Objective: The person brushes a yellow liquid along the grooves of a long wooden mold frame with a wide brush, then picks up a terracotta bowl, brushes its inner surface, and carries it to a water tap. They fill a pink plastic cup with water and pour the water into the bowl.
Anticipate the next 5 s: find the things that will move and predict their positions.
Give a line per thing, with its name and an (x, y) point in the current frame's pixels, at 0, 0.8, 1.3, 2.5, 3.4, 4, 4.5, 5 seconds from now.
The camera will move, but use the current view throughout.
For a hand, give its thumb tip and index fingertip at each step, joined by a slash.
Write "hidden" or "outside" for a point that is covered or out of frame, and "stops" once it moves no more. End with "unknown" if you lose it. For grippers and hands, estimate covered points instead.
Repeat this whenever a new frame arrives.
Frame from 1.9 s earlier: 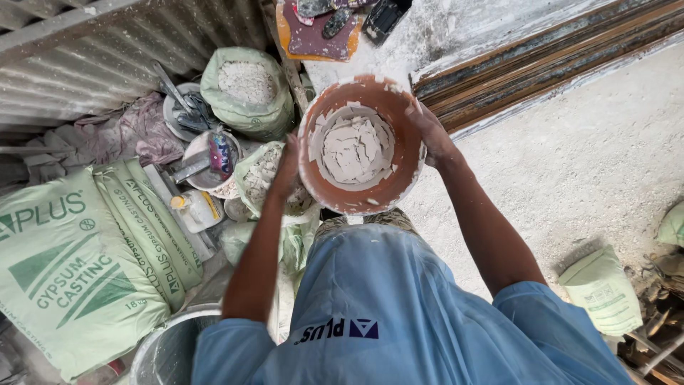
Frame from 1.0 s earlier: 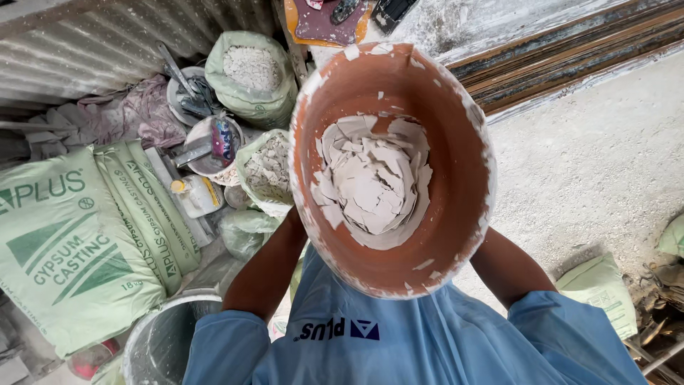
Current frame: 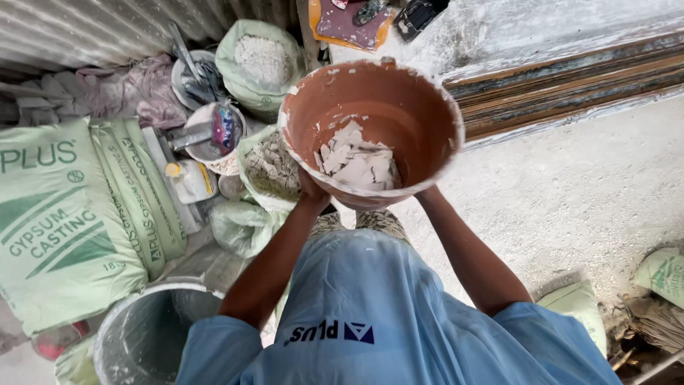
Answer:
terracotta bowl: (371, 134) (275, 168) (281, 210) (241, 130) (302, 154) (377, 164) (357, 134) (372, 145)
left hand: (307, 147)/(325, 130) (231, 164)/(250, 148) (228, 213)/(247, 203) (276, 139)/(218, 110) (237, 161)/(256, 137) (295, 146)/(316, 135) (300, 133)/(315, 123) (296, 111)/(318, 117)
right hand: (416, 127)/(390, 124) (350, 135)/(341, 117) (329, 164)/(309, 163) (317, 110)/(295, 117) (390, 108)/(370, 90) (433, 165)/(401, 156) (421, 133)/(394, 127) (426, 160)/(424, 135)

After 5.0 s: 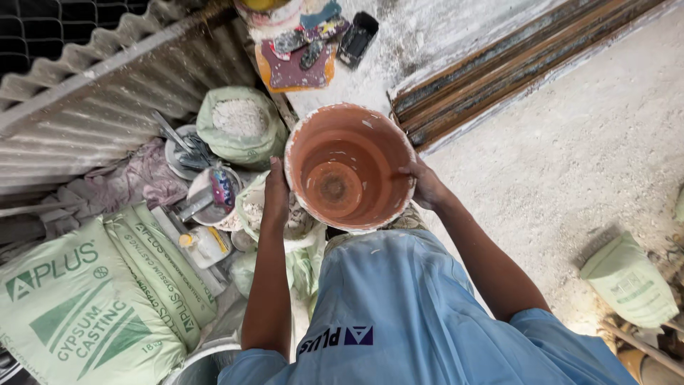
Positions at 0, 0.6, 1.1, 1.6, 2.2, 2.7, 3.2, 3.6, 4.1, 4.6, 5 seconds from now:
terracotta bowl: (349, 168) outside outside outside (455, 5) (440, 7) (402, 12) (336, 80) (322, 125) (319, 132) (315, 134)
wide yellow paintbrush: hidden outside outside outside outside outside outside (224, 91) (316, 119) (323, 148) (325, 174)
small black plastic container: (357, 38) (354, 35) (351, 5) outside outside outside outside outside outside hidden hidden
left hand: (273, 158)/(295, 157) (359, 65)/(349, 51) (367, 15)/(362, 26) outside outside outside outside (214, 102)/(208, 81) (325, 125)/(314, 122) (320, 131)/(315, 137) (331, 166)/(326, 156)
right hand: (402, 167)/(394, 145) outside outside (469, 10)/(453, 10) (496, 27)/(481, 19) (484, 29)/(474, 22) (456, 30)/(444, 27) (394, 77)/(386, 63) (378, 141)/(373, 102) (379, 155)/(371, 113) (373, 156)/(372, 116)

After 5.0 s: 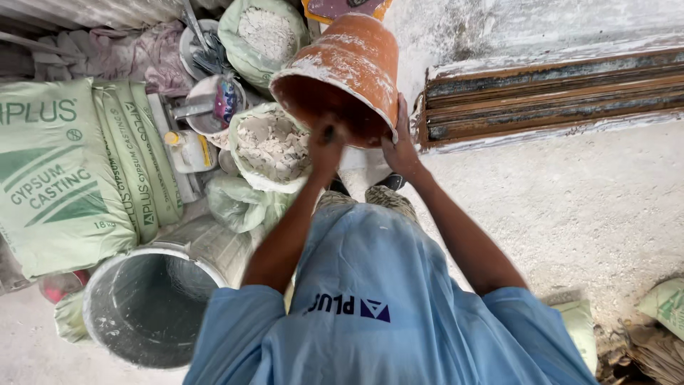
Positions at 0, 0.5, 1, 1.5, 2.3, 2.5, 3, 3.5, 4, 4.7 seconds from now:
wide yellow paintbrush: (329, 129) (343, 130) (357, 130) (350, 121) (357, 123) (305, 106) (338, 88) (342, 117) (353, 128) (332, 121)
left hand: (338, 123)/(337, 111) (344, 71)/(344, 67) (360, 122)/(356, 100) (366, 129)/(365, 113) (350, 107)/(342, 91) (317, 104)/(315, 96) (352, 75)/(338, 77) (346, 108)/(333, 89) (366, 136)/(366, 117) (342, 107)/(335, 96)
right hand: (386, 131)/(403, 87) (378, 132)/(391, 75) (384, 127)/(398, 81) (386, 131)/(395, 80) (375, 126)/(397, 82) (371, 134)/(400, 90) (384, 131)/(398, 67) (380, 138)/(408, 87) (386, 135)/(393, 87) (379, 141)/(398, 95)

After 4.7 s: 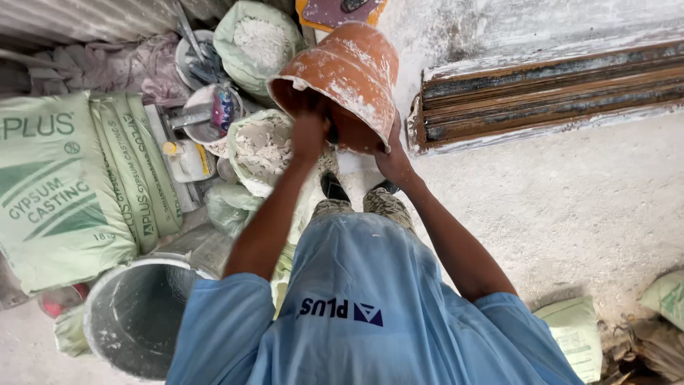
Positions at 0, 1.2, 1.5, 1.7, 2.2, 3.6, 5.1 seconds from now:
terracotta bowl: (337, 88) (346, 90) (341, 84) (348, 101) (339, 95) (332, 98) (389, 84)
wide yellow paintbrush: (329, 126) (324, 123) (352, 137) (355, 118) (342, 118) (333, 77) outside
left hand: (339, 112)/(332, 101) (341, 116)/(345, 104) (373, 137)/(367, 122) (373, 122)/(370, 117) (361, 109)/(375, 99) (318, 88)/(321, 80) outside
right hand: (377, 144)/(394, 98) (396, 144)/(409, 97) (379, 132)/(402, 93) (395, 100)/(410, 78) (359, 53)/(347, 30) (338, 37)/(332, 31) (445, 65)/(435, 49)

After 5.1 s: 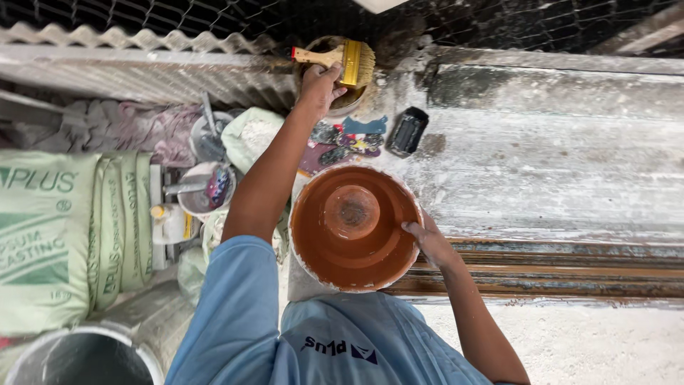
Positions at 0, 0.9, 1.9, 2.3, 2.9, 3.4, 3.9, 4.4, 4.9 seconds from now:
terracotta bowl: (355, 227) (372, 215) outside outside outside outside outside outside outside
wide yellow paintbrush: (338, 61) (350, 90) hidden hidden hidden hidden hidden hidden hidden
left hand: (343, 52)/(345, 57) (304, 219)/(304, 203) outside outside outside outside outside outside outside
right hand: (404, 225)/(401, 205) (425, 235)/(429, 207) outside outside outside outside outside outside outside

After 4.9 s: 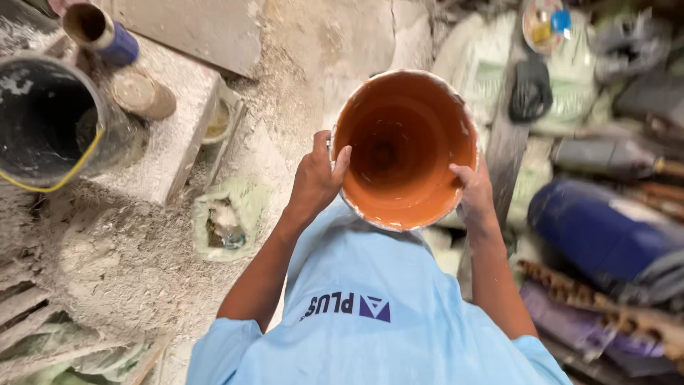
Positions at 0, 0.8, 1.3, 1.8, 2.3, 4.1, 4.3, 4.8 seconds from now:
terracotta bowl: (404, 150) outside outside outside outside outside stops
left hand: (348, 146)/(330, 132) outside outside outside outside outside outside outside
right hand: (455, 162)/(462, 130) outside outside outside outside outside outside outside

